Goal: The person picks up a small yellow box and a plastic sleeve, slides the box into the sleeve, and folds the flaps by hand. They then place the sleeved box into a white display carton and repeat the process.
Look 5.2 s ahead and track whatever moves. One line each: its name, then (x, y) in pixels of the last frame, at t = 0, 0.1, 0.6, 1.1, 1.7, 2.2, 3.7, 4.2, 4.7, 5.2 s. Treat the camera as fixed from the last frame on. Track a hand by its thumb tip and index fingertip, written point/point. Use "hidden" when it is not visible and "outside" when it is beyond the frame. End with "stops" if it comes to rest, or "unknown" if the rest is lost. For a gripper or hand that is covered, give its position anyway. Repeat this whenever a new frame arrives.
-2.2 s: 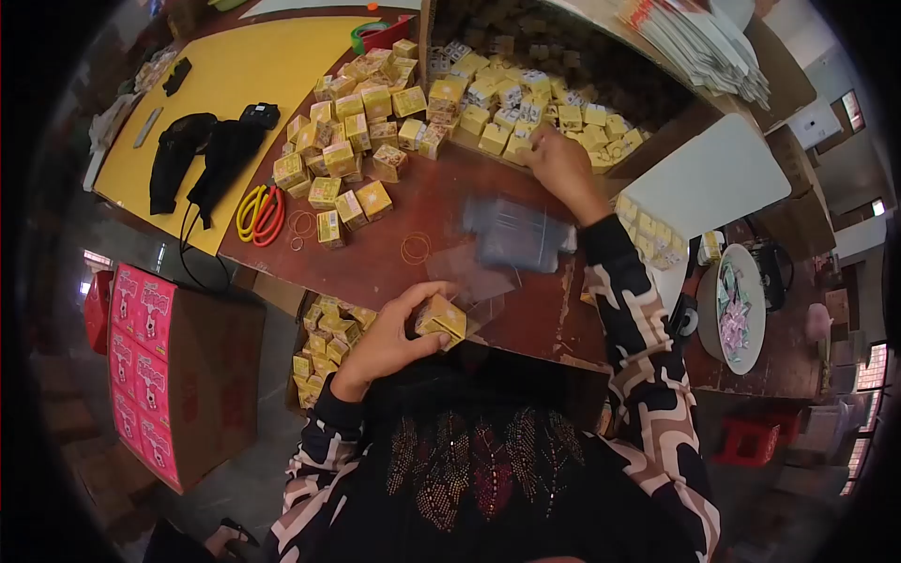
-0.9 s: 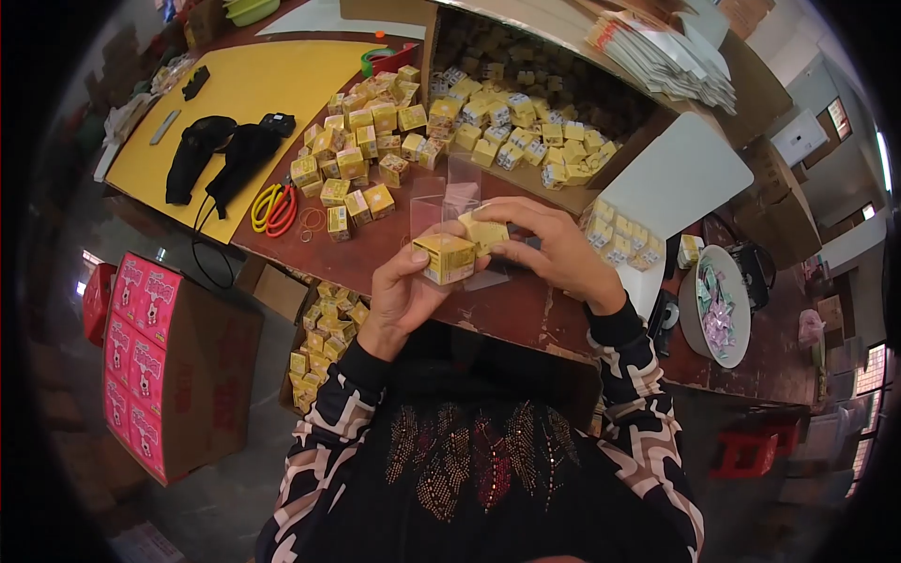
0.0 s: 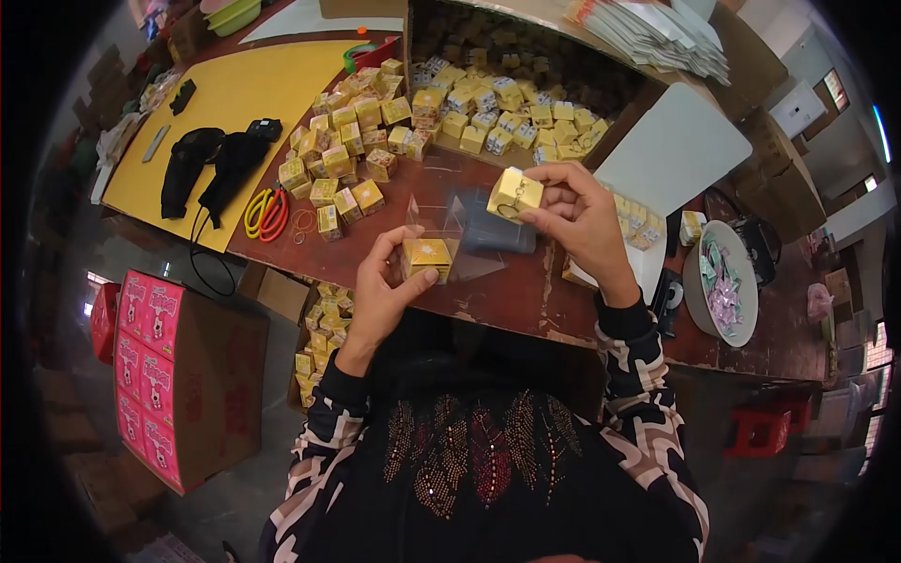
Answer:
small yellow printed box: (425, 260) (437, 266) (468, 273) (480, 353) (479, 379) (481, 379) (513, 352) (524, 354) (546, 345) (561, 304)
clear plastic sleeve: (439, 251) (441, 252) (469, 260) (482, 333) (480, 366) (481, 369) (516, 332) (528, 335) (550, 325) (573, 294)
yellow keychain cube toy: (515, 196) (518, 194) (475, 233) (483, 323) (480, 360) (481, 364) (517, 322) (530, 326) (550, 315) (577, 293)
left hand: (436, 274)/(422, 233) (445, 280)/(428, 235) (474, 291)/(451, 235) (481, 346)/(472, 295) (469, 361)/(472, 344) (478, 360)/(480, 351) (502, 336)/(508, 316) (516, 338)/(514, 317) (536, 324)/(535, 305) (563, 320)/(566, 308)
right hand: (528, 214)/(526, 176) (529, 214)/(532, 177) (498, 252)/(493, 207) (493, 340)/(493, 293) (496, 370)/(501, 354) (492, 360)/(498, 353) (684, 317)/(679, 323) (682, 319)/(678, 322) (670, 339)/(667, 339) (601, 325)/(621, 282)

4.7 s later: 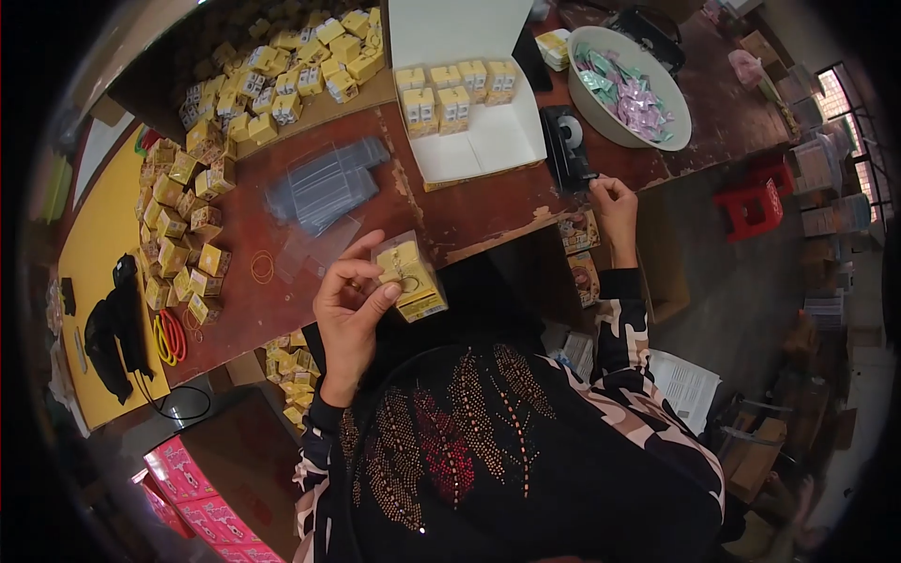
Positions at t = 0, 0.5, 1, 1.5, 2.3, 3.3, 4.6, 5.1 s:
small yellow printed box: (421, 301) (407, 249) (407, 250) (447, 261) (446, 258) (440, 236) (456, 235) (490, 205)
clear plastic sleeve: (411, 277) (410, 231) (410, 231) (426, 239) (446, 260) (433, 242) (441, 242) (487, 182)
yellow keychain cube toy: (404, 266) (409, 228) (410, 228) (412, 233) hidden (414, 256) (417, 252) (482, 168)
left hand: (396, 286)/(378, 269) (415, 267)/(404, 258) (416, 271)/(405, 258) (411, 257)/(385, 223) (445, 291)/(430, 236) (437, 284)/(408, 228) (439, 272)/(416, 225) (435, 242)/(461, 198)
right hand: (594, 181)/(591, 182) (454, 253)/(456, 178) (433, 247)/(438, 203) (438, 269)/(422, 192) (589, 164)/(589, 169) (596, 185)/(594, 182) (475, 226)/(453, 188) (502, 168)/(487, 137)

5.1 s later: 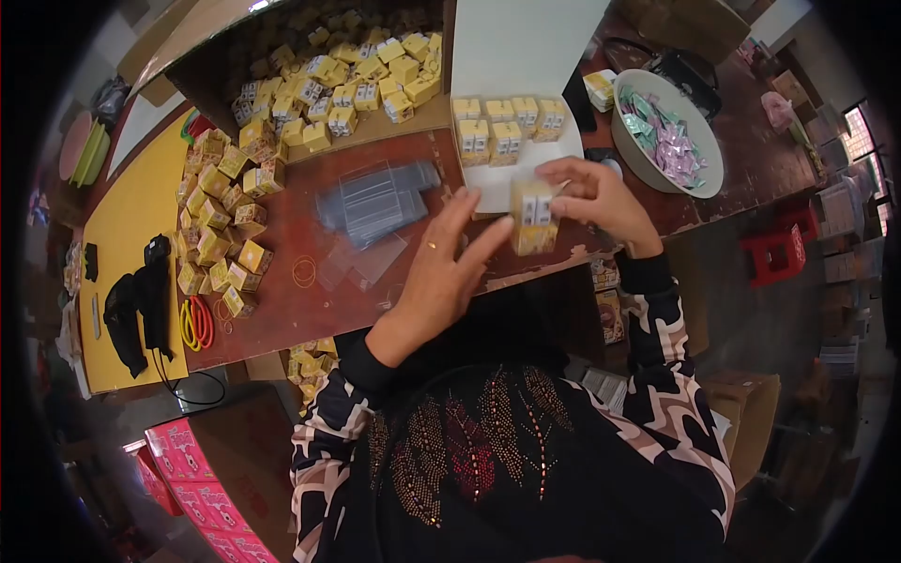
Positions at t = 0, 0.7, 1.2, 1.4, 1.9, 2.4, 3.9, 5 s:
small yellow printed box: (534, 239) (535, 149) stops
clear plastic sleeve: (534, 218) (534, 140) stops
yellow keychain cube toy: (532, 205) (534, 131) stops
clear plastic sleeve: hidden hidden hidden (375, 197) (375, 223) (382, 309) (325, 328) (304, 359)
small yellow printed box: (255, 258) (255, 258) (255, 258) (255, 258) (255, 258) (255, 258) (255, 258) (313, 269)
left hand: (483, 270)/(515, 233) (498, 228)/(497, 174) (430, 203)/(414, 145) (373, 198)/(370, 152) (349, 206)/(353, 196) (389, 264)/(437, 271) (339, 337)/(332, 306) (272, 358)/(291, 331)
right hand: (552, 207)/(539, 176) (522, 155)/(536, 100) (525, 156)/(562, 97) (521, 167)/(551, 113) (438, 199)/(424, 170) (424, 267)/(397, 239) (325, 307)/(328, 303) (321, 287)/(293, 250)

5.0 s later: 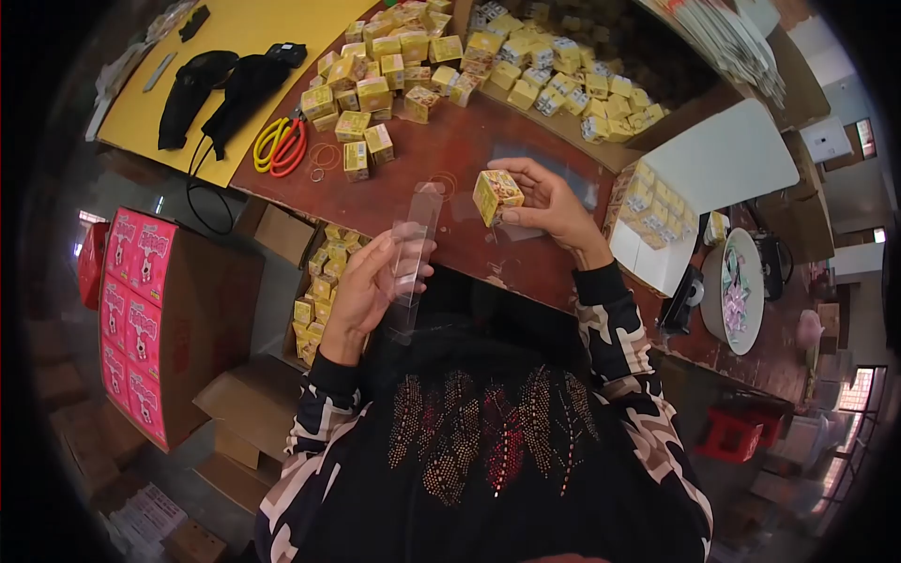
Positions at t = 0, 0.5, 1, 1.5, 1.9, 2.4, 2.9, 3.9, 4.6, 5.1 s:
clear plastic sleeve: (414, 262) (463, 263) (497, 256) (509, 249) (514, 259) (527, 268) (535, 272) (545, 279) (547, 281) (525, 260)
small yellow printed box: (497, 196) (564, 244) (563, 248) (579, 231) (562, 242) (565, 246) (548, 254) (552, 268) (555, 271) (519, 260)
left hand: (387, 238)/(415, 228) (441, 238)/(461, 231) (488, 262)/(490, 217) (524, 273)/(523, 222) (523, 275)/(521, 225) (528, 276)/(521, 225) (530, 267)/(527, 216) (546, 269)/(541, 222) (545, 266)/(553, 246) (511, 258)/(506, 214)
right hand: (502, 217)/(492, 166) (565, 269)/(576, 235) (569, 265)/(584, 232) (585, 260)/(600, 226) (577, 258)/(575, 229) (584, 265)/(576, 228) (563, 262)/(556, 225) (559, 266)/(564, 250) (562, 262)/(560, 256) (539, 270)/(532, 230)

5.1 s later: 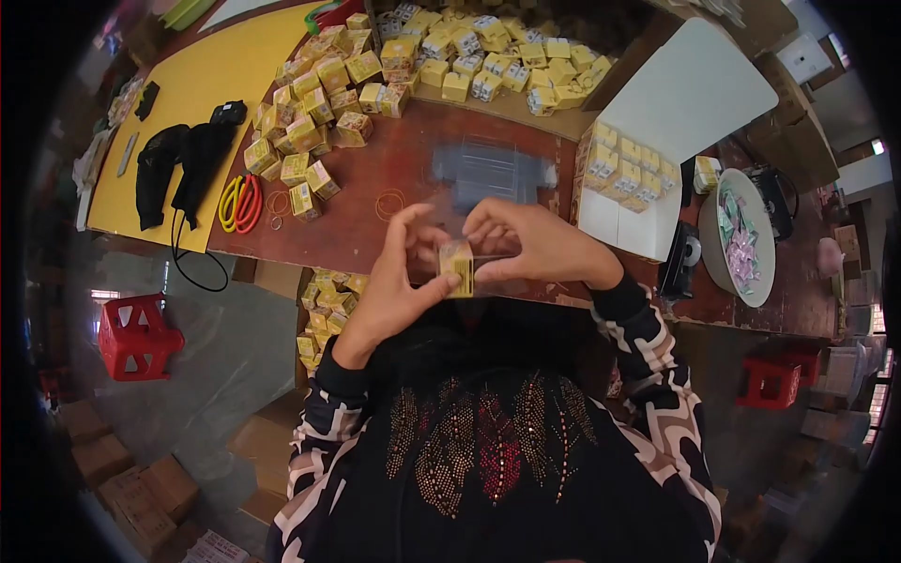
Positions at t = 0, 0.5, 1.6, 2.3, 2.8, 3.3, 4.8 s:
clear plastic sleeve: (465, 267) (423, 253) (415, 214) (447, 219) (482, 237) (490, 256) (494, 276)
small yellow printed box: (456, 269) (417, 268) (427, 257) (447, 244) (481, 260) (495, 285) (491, 302)
yellow keychain cube toy: (486, 87) (486, 87) (468, 217) (550, 175) (483, 219) (485, 245) (494, 265)
left hand: (448, 268)/(435, 224) (400, 273)/(424, 231) (366, 243)/(438, 191) (426, 251)/(440, 199) (474, 276)/(461, 204) (487, 287)/(462, 201) (490, 277)/(479, 226)
right hand: (482, 275)/(469, 233) (496, 89)/(476, 74) (508, 253)/(484, 167) (569, 196)/(590, 132) (501, 231)/(495, 175) (505, 264)/(507, 192) (507, 254)/(513, 247)

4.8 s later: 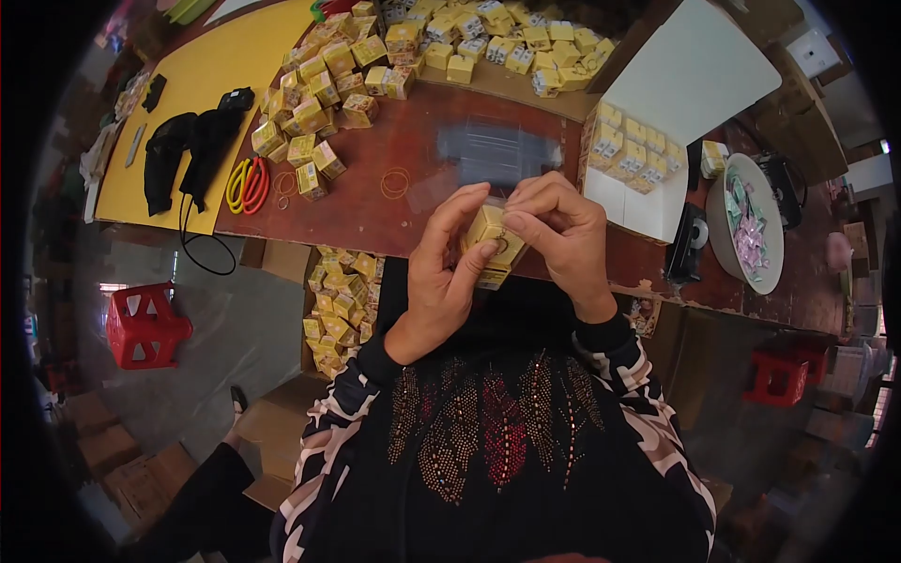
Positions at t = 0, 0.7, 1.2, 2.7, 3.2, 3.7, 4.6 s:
clear plastic sleeve: (494, 243) (504, 249) (503, 247) (556, 250) (571, 261) (583, 265) (588, 243)
small yellow printed box: (491, 270) (500, 274) (501, 266) (553, 272) (566, 281) (577, 286) (572, 253)
yellow keychain cube toy: (494, 232) (506, 238) (503, 234) (556, 240) (572, 250) (584, 254) (594, 242)
left hand: (491, 246)/(479, 194) (497, 239)/(503, 204) (490, 225)/(492, 204) (542, 251)/(542, 241) (558, 262)/(559, 249) (570, 264)/(571, 252) (577, 270)/(591, 265)
right hand: (508, 222)/(513, 215) (521, 219)/(520, 221) (514, 236)/(509, 211) (719, 254)/(719, 253) (698, 267)/(693, 269) (692, 283)/(687, 282) (608, 272)/(622, 228)

